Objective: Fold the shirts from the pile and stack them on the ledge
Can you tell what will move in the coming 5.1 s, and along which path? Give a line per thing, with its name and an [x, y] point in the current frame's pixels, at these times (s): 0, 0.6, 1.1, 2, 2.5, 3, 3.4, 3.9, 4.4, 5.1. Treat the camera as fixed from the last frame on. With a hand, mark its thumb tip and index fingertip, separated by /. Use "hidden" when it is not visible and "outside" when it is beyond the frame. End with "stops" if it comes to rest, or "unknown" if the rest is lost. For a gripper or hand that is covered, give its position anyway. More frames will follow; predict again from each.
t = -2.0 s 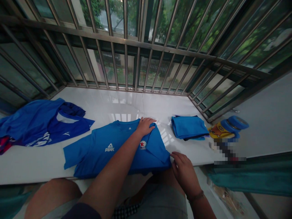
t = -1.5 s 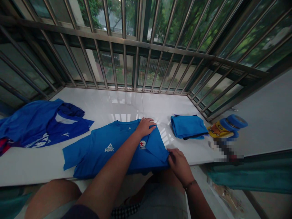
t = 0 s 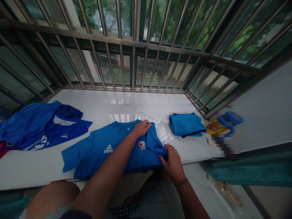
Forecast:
light blue PEAK T-shirt: [120, 150] [121, 149] [121, 151] [122, 151] [121, 151] [122, 152] [122, 153] [123, 152] [125, 153] [126, 154]
left hand: [150, 125]/[149, 126] [154, 135]/[153, 129] [156, 142]/[157, 143] [159, 148]/[160, 147] [159, 151]/[161, 142] [117, 138]/[117, 130] [75, 152]/[69, 157] [65, 144]/[65, 148] [77, 166]/[82, 161] [74, 178]/[84, 169]
right hand: [162, 153]/[163, 146] [169, 151]/[168, 150] [167, 151]/[167, 149] [170, 158]/[165, 154] [164, 158]/[161, 149] [157, 156]/[158, 145] [126, 146]/[128, 134] [125, 140]/[128, 129] [125, 140]/[128, 129] unknown

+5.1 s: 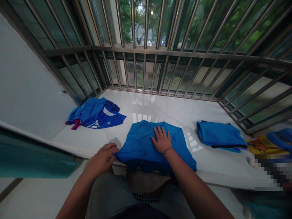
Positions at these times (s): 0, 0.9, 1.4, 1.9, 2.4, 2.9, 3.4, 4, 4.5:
light blue PEAK T-shirt: [151, 148] [154, 147] [154, 146] [155, 141] [153, 144] [152, 148] [154, 147] [156, 144] [156, 145]
left hand: [114, 155]/[121, 150] [136, 129]/[135, 123] [134, 125]/[131, 125] [140, 109]/[135, 110] [127, 129]/[125, 128] [129, 136]/[132, 134] [144, 135]/[145, 126] [140, 126]/[141, 127] [135, 129]/[137, 129]

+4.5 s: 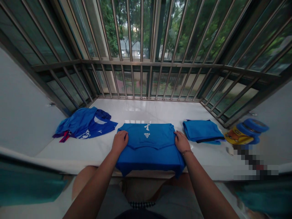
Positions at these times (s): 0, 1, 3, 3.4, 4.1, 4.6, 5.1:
light blue PEAK T-shirt: [148, 147] [148, 148] [149, 163] [149, 164] [146, 149] stops
left hand: [127, 134]/[129, 134] [120, 133]/[123, 132] [116, 194]/[116, 191] [112, 194]/[112, 192] [123, 130]/[120, 134] [125, 128]/[122, 130] [126, 132]/[125, 128]

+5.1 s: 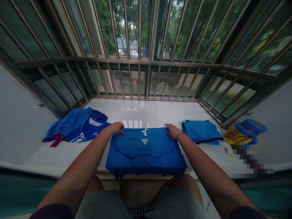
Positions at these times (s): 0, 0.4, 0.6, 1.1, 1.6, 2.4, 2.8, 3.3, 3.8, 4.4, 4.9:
light blue PEAK T-shirt: [145, 151] [147, 141] [148, 144] [147, 148] [147, 149] [148, 151] [149, 150] [150, 148] [150, 145] [154, 145] [140, 145]
left hand: [124, 134]/[123, 130] [126, 114]/[125, 114] [123, 120]/[123, 120] [116, 160]/[117, 154] [109, 169]/[109, 166] [105, 168]/[106, 166] [106, 175]/[117, 165] [109, 156]/[109, 160] [118, 140]/[113, 145] [127, 140]/[127, 142] [124, 134]/[122, 144]
right hand: [167, 132]/[165, 126] [170, 117]/[169, 115] [175, 122]/[172, 120] [178, 152]/[174, 147] [175, 152]/[173, 149] [168, 165]/[166, 162] [182, 169]/[177, 159] [189, 162]/[188, 161] [181, 147]/[185, 151] [184, 135]/[188, 134] [121, 146]/[120, 145]

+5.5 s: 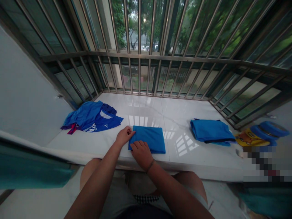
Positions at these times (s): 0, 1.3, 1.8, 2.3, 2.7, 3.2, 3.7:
light blue PEAK T-shirt: [148, 139] [154, 145] [194, 130] [209, 129] [211, 129] stops
two-tone blue jersey with white lettering: [92, 117] [92, 117] [92, 117] [92, 117] [92, 117] [97, 119] [148, 143]
left hand: [134, 132]/[131, 133] [139, 164]/[146, 158] [171, 139]/[178, 137] [192, 150]/[197, 145] [151, 143]/[153, 139] [121, 133]/[122, 135] unknown
right hand: [131, 150]/[132, 148] [169, 142]/[169, 143] [199, 121]/[198, 123] [234, 132]/[237, 133] [206, 165]/[208, 161] [177, 169]/[176, 167] [169, 156]/[170, 151]

